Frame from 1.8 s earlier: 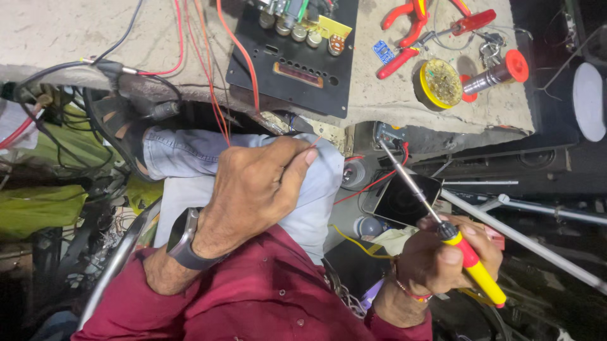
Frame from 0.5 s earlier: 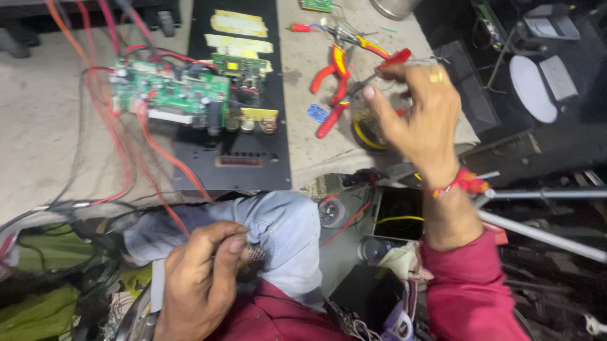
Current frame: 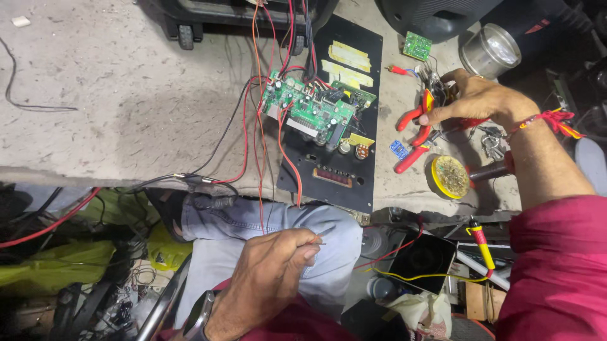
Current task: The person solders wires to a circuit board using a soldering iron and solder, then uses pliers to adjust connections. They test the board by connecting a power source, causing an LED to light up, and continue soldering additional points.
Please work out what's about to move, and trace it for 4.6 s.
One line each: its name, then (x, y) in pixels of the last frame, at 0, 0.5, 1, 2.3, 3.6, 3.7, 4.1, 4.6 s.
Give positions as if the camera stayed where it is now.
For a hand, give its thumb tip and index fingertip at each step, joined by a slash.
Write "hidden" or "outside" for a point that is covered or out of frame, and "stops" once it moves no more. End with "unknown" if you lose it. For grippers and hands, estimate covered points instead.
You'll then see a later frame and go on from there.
red and yellow wire stripper pliers: (432, 87) (584, 36) (374, 275) (352, 280) (349, 281) (349, 279) (358, 291) (345, 281)
bunch of thin red, orange and black wires: (260, 180) (255, 175) (266, 187) (267, 193) (266, 198) stops
left hand: (314, 249)/(312, 238) (312, 243)/(313, 235) (335, 245)/(335, 234) (333, 251)/(338, 243) (328, 264)/(341, 243) (332, 264)/(342, 244) (331, 256)/(320, 238) (331, 256)/(320, 245)
right hand: (428, 124)/(450, 80) outside/(598, 14) (351, 304)/(372, 248) (338, 315)/(336, 258) (340, 318)/(341, 261) (336, 313)/(337, 265) (342, 328)/(353, 266) (328, 311)/(344, 258)

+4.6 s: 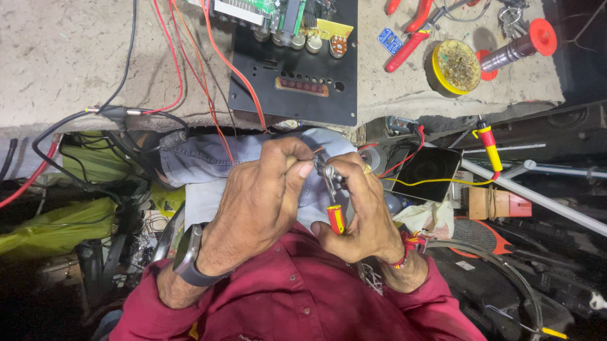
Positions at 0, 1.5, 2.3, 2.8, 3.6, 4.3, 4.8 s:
yellow and red soldering iron: (485, 134) (485, 134) (485, 134) (485, 134) (485, 134) (485, 134) (489, 119)
red and yellow wire stripper pliers: (333, 194) outside outside stops
bunch of thin red, orange and black wires: (211, 104) (206, 99) outside outside outside outside outside
left hand: (308, 166)/(293, 155) (312, 199)/(302, 173) unknown
right hand: (317, 226)/(327, 167) outside outside (473, 64)/(470, 74) (500, 136)/(449, 129) (509, 136)/(460, 126) (526, 112)/(491, 114)

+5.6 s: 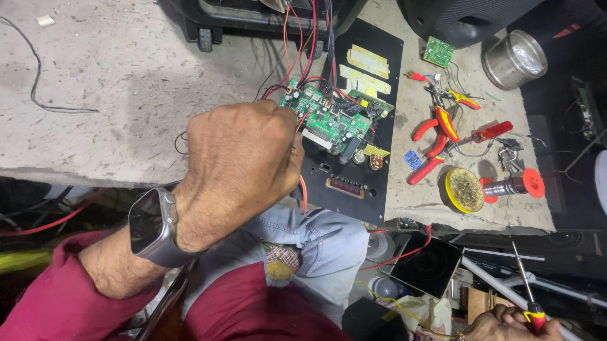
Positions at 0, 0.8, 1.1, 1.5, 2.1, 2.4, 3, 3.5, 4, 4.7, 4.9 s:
yellow and red soldering iron: (535, 311) (564, 299) (559, 287) (536, 258) (478, 159) (423, 97) (395, 80) (390, 81) (385, 82) (378, 98) (373, 103)
bunch of thin red, orange and black wires: (270, 87) (263, 84) (259, 90) (261, 90) (251, 90) (243, 90) (239, 89) stops
left hand: (292, 141)/(276, 138) (294, 149)/(267, 127) (292, 151)/(268, 146) (282, 132)/(267, 138) (276, 132)/(262, 138) (269, 134)/(259, 136) (263, 136)/(255, 135) stops
right hand: (560, 317)/(530, 314) (592, 324)/(544, 313) (601, 315)/(560, 299) (585, 284)/(552, 262) (511, 178)/(527, 155) (430, 89)/(459, 95) (384, 73)/(416, 77) (380, 73)/(413, 74) (371, 84)/(406, 76) (370, 106)/(393, 89) (366, 113)/(381, 86)

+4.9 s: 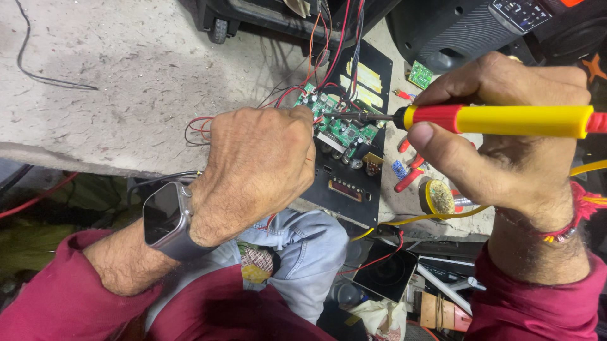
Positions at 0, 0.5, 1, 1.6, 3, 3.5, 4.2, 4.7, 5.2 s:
yellow and red soldering iron: (415, 117) (412, 114) (403, 129) (400, 127) (380, 119) (376, 142) (380, 203) (347, 285) (423, 287)
bunch of thin red, orange and black wires: (279, 93) (278, 94) (279, 94) (280, 94) (277, 93) (290, 97) (297, 101) (299, 105) (289, 186)
red and white twin power wire: (298, 190) (298, 190) (298, 190) (298, 190) (298, 190) (298, 190) (315, 193) (305, 210) (324, 219)
left hand: (300, 139)/(290, 133) (299, 141)/(290, 134) (299, 141)/(288, 135) (299, 142)/(290, 133) (307, 133)/(288, 154) (310, 137)/(287, 150) (321, 137)/(298, 147) (324, 141)/(302, 150) (293, 195)/(316, 128)
right hand: (421, 126)/(435, 105) (419, 119)/(429, 95) (411, 139)/(416, 114) (413, 133)/(419, 112) (337, 149)/(365, 143) (328, 172)/(362, 161) (320, 227)/(367, 224) (294, 293)/(328, 292) (343, 276)/(413, 304)

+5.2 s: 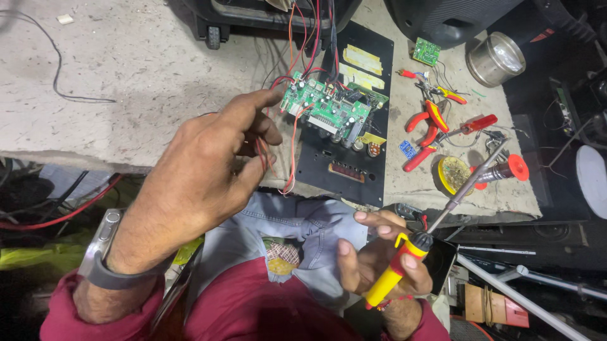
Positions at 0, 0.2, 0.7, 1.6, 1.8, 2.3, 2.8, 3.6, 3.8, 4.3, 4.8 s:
yellow and red soldering iron: (418, 244) (438, 245) (410, 209) (464, 243) (430, 235) (432, 222) (459, 220) (469, 216) (486, 191) (506, 125) (478, 120)
bunch of thin red, orange and black wires: (263, 147) (257, 151) (222, 139) (237, 149) (239, 142) (242, 153) (250, 156) (272, 157) (298, 154) (418, 165) (481, 148)
black amplifier panel with knobs: (349, 128) (349, 128) (349, 128) (349, 128) (349, 128) (345, 134) (357, 135) (367, 136) (370, 128) (387, 106) (393, 94)
large green circuit board: (327, 106) (327, 106) (327, 106) (327, 106) (327, 106) (327, 106) (327, 106) (336, 116) (333, 102) (351, 62) (372, 35)
left hand: (269, 156)/(279, 89) (251, 150)/(265, 89) (258, 185)/(284, 117) (250, 219)/(287, 189) (250, 222)/(283, 193) (310, 240)/(316, 228) (336, 234)/(342, 226) (365, 216)/(362, 212) (368, 204)/(366, 203) (427, 173)/(408, 168) (492, 162)/(448, 151)
right hand: (342, 244)/(404, 258) (350, 234)/(420, 255) (308, 212)/(387, 235) (372, 226)/(450, 252) (347, 217)/(413, 240) (366, 210)/(417, 228) (384, 210)/(442, 229) (385, 204)/(457, 224) (400, 187)/(478, 196) (430, 144)/(499, 131) (431, 131)/(500, 111)

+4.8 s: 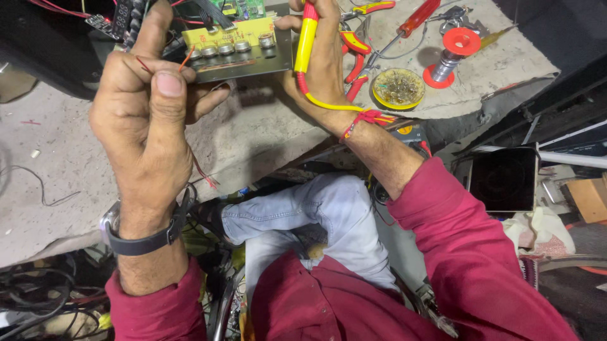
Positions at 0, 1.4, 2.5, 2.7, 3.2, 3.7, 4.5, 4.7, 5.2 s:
yellow and red soldering iron: (309, 14) (320, 1) outside outside (351, 68) (355, 87) (313, 118) (313, 117) (305, 117)
bunch of thin red, orange and black wires: (182, 63) (181, 22) outside (191, 18) (117, 152) (95, 169) (48, 181) outside (30, 159)
black amplifier panel with knobs: (232, 45) (241, 22) outside (246, 16) (199, 74) (143, 120) (144, 122) (145, 121) (105, 115)
large green circuit board: (128, 19) outside outside outside (171, 38) (184, 73) (179, 96) stops
left hand: (169, 73)/(179, 82) (170, 32)/(178, 44) (185, 3)/(193, 21) (188, 26)/(202, 39) (208, 114)/(209, 111) (194, 151)/(191, 151) (89, 218)/(88, 207) outside outside
right hand: (290, 55)/outside (277, 26)/outside (223, 11)/outside (239, 36)/outside (286, 109)/(337, 83) (301, 121)/(339, 102) (285, 152)/(298, 133) (283, 152)/(298, 127) (277, 173)/(302, 127)

